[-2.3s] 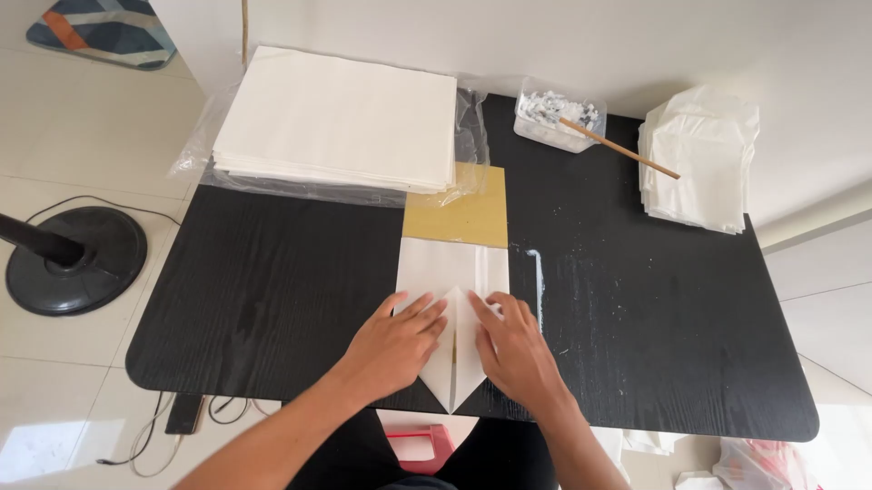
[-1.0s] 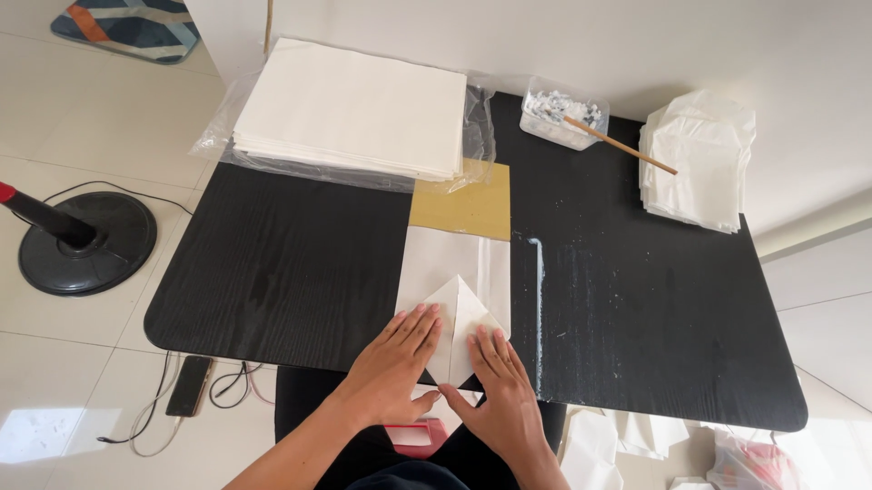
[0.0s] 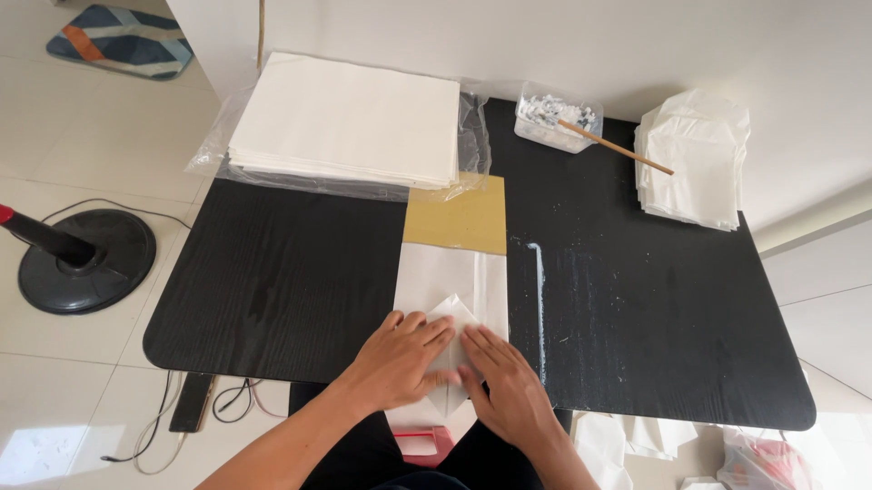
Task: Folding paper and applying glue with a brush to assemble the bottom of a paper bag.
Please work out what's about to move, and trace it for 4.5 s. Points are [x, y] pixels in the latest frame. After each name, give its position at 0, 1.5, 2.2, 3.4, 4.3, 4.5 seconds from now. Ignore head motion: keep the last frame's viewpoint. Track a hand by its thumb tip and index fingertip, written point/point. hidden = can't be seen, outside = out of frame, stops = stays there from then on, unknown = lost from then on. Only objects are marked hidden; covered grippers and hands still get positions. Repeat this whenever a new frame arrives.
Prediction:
left hand: [460, 377]/[453, 328] [422, 314]/[428, 309] [432, 321]/[441, 315] [431, 401]/[447, 358] [441, 367]/[444, 324] [443, 364]/[439, 323]
right hand: [461, 372]/[461, 334] [477, 323]/[472, 315] [474, 329]/[461, 316] [469, 400]/[448, 366] [459, 370]/[465, 361] [456, 360]/[466, 361]

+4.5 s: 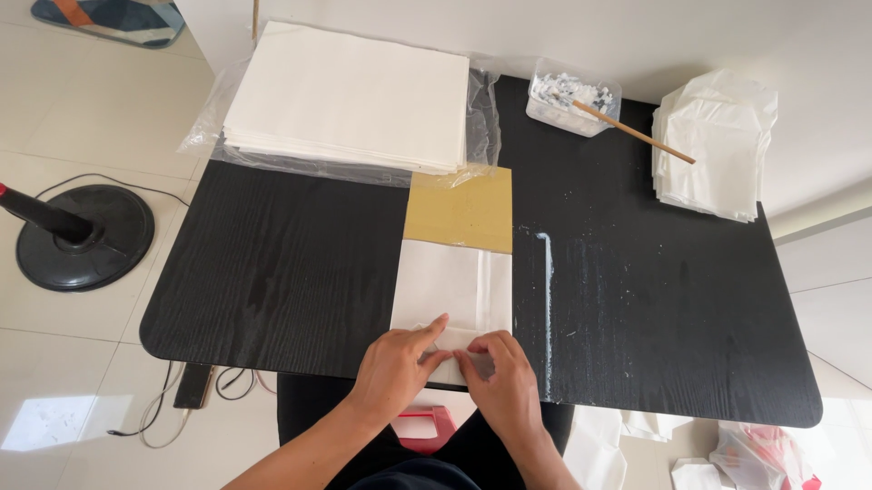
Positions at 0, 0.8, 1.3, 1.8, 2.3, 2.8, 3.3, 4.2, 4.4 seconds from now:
white paper bag: [454, 313] [452, 319] [452, 321] [451, 323] [452, 318] [455, 306] [459, 298] [469, 274] [467, 278]
wooden-handled glue brush: [624, 128] [624, 128] [624, 128] [624, 128] [624, 128] [624, 128] [624, 128] [635, 100] [644, 96]
left hand: [448, 357]/[444, 315] [405, 391]/[420, 384] [411, 392]/[423, 382] [406, 388]/[424, 383] [433, 372]/[431, 341] [451, 334]/[429, 303] [454, 321]/[437, 286] [460, 307]/[439, 292] [456, 310]/[436, 296]
right hand: [460, 354]/[471, 355] [473, 400]/[471, 388] [478, 400]/[478, 397] [475, 400]/[480, 396] [466, 374]/[482, 355] [458, 341]/[481, 323] [636, 172]/[635, 183] [647, 95]/[638, 102] [651, 92]/[645, 96]

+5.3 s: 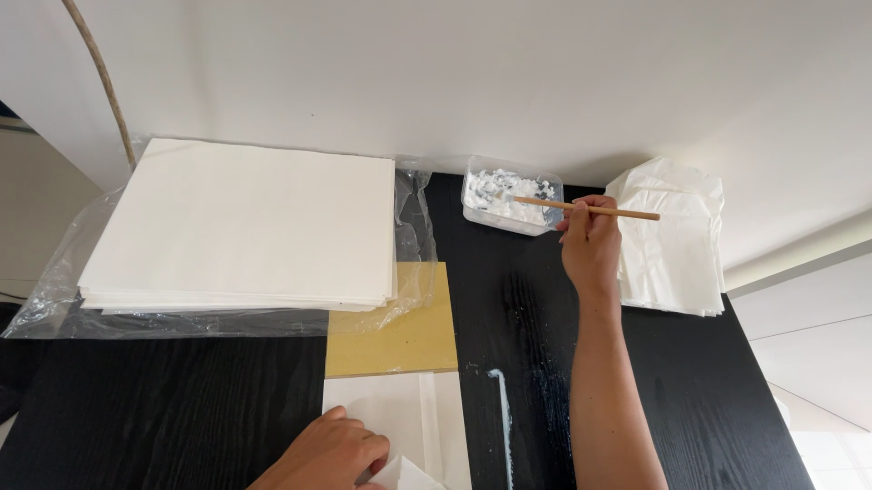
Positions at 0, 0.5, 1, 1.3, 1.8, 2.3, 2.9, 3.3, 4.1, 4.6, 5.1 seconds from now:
white paper bag: [406, 444] [402, 452] [391, 470] [391, 474] stops
wooden-handled glue brush: [576, 207] [629, 215] [633, 361] outside outside outside outside outside outside outside outside
left hand: outside/[364, 479] outside/[353, 489] outside/[361, 476] outside/[365, 483] outside/[362, 489] outside outside outside outside outside/[365, 486] outside/[364, 486]
right hand: [584, 204]/[577, 206] [664, 203]/[641, 216] [640, 344]/[652, 327] outside outside/[481, 483] outside/[480, 478] outside outside outside/[513, 476] outside outside

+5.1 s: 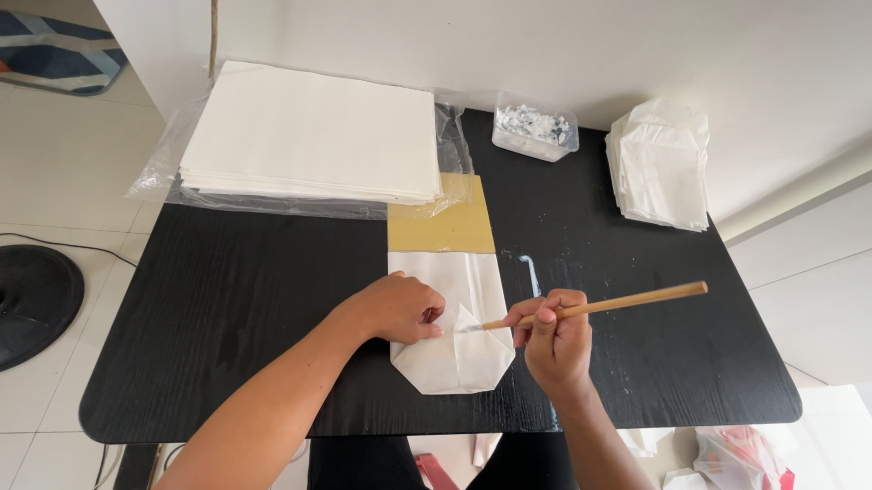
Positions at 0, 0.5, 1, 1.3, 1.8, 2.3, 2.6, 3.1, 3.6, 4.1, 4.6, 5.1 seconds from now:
wooden-handled glue brush: [579, 309] [601, 307] [582, 309] [571, 305] [591, 295] [612, 302] [581, 306] [586, 303] [633, 288] [581, 275] [591, 280] [603, 279]
right hand: [547, 310]/[542, 311] [566, 311]/[550, 302] [541, 306]/[531, 301] [531, 310]/[520, 309] [552, 301]/[539, 302] [573, 306]/[557, 303] [542, 309]/[533, 311] [549, 305]/[538, 308] [577, 294]/[572, 294] [539, 284]/[543, 287] [545, 287]/[548, 290] [558, 283]/[557, 285]

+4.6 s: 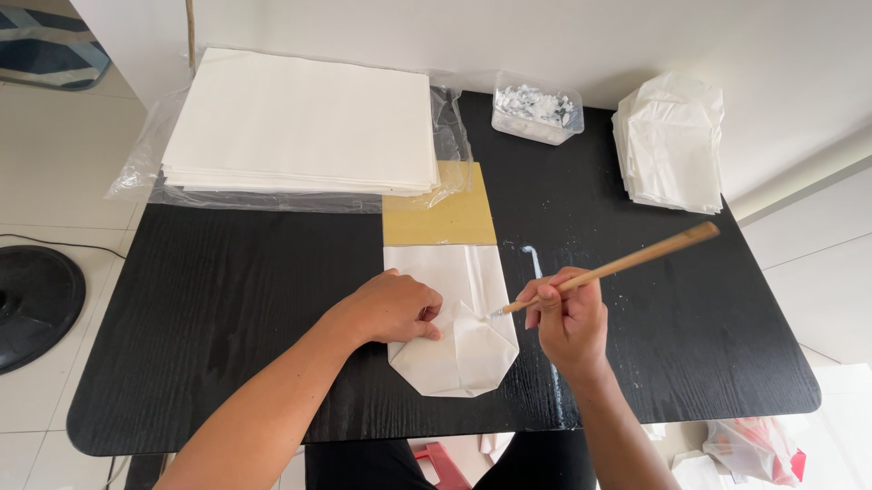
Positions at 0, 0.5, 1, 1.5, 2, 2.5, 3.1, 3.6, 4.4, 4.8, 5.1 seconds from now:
wooden-handled glue brush: [597, 274] [610, 272] [599, 287] [589, 298] [610, 300] [601, 288] [571, 289] [567, 296] [621, 300] [589, 302] [554, 309]
left hand: [438, 338]/[421, 329] [437, 337]/[421, 328] [438, 339]/[420, 330] [437, 339]/[421, 329] [437, 338]/[419, 330] [436, 337]/[419, 328] [437, 337]/[421, 330] [428, 360]/[422, 331] [423, 357]/[419, 327] stops
right hand: [548, 282]/[551, 285] [561, 278]/[560, 279] [548, 297]/[549, 295] [541, 299]/[543, 301] [557, 301]/[555, 298] [547, 297]/[547, 295] [520, 298]/[524, 296] [512, 299]/[517, 299] [565, 296]/[557, 277] [504, 312]/[510, 309] [478, 305]/[490, 305]

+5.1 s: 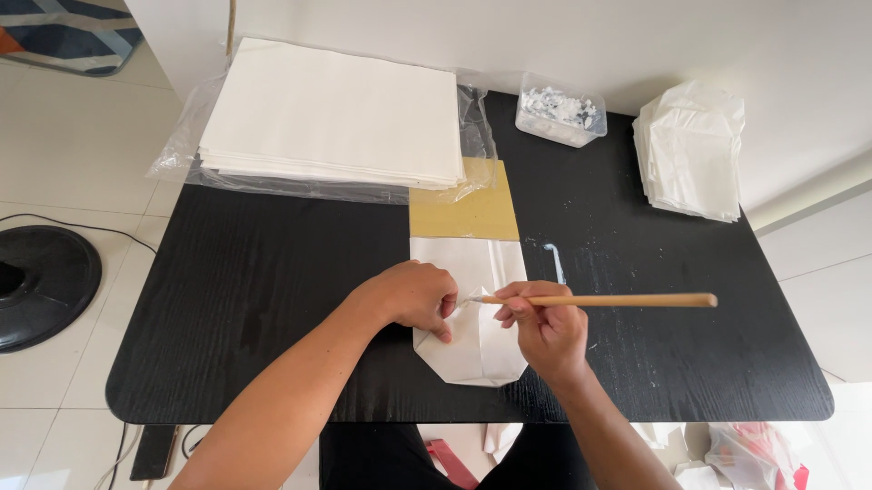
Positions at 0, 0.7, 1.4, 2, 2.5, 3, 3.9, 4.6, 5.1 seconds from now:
wooden-handled glue brush: [585, 301] [624, 312] [572, 354] [604, 379] [605, 368] [569, 368] [598, 381] [629, 396] [606, 373]
right hand: [509, 294]/[520, 296] [555, 307]/[546, 307] [512, 339]/[512, 330] [545, 351]/[544, 344] [538, 348]/[531, 340] [512, 346]/[509, 337] [535, 357]/[532, 349] [566, 358]/[560, 353] [546, 348]/[541, 342]

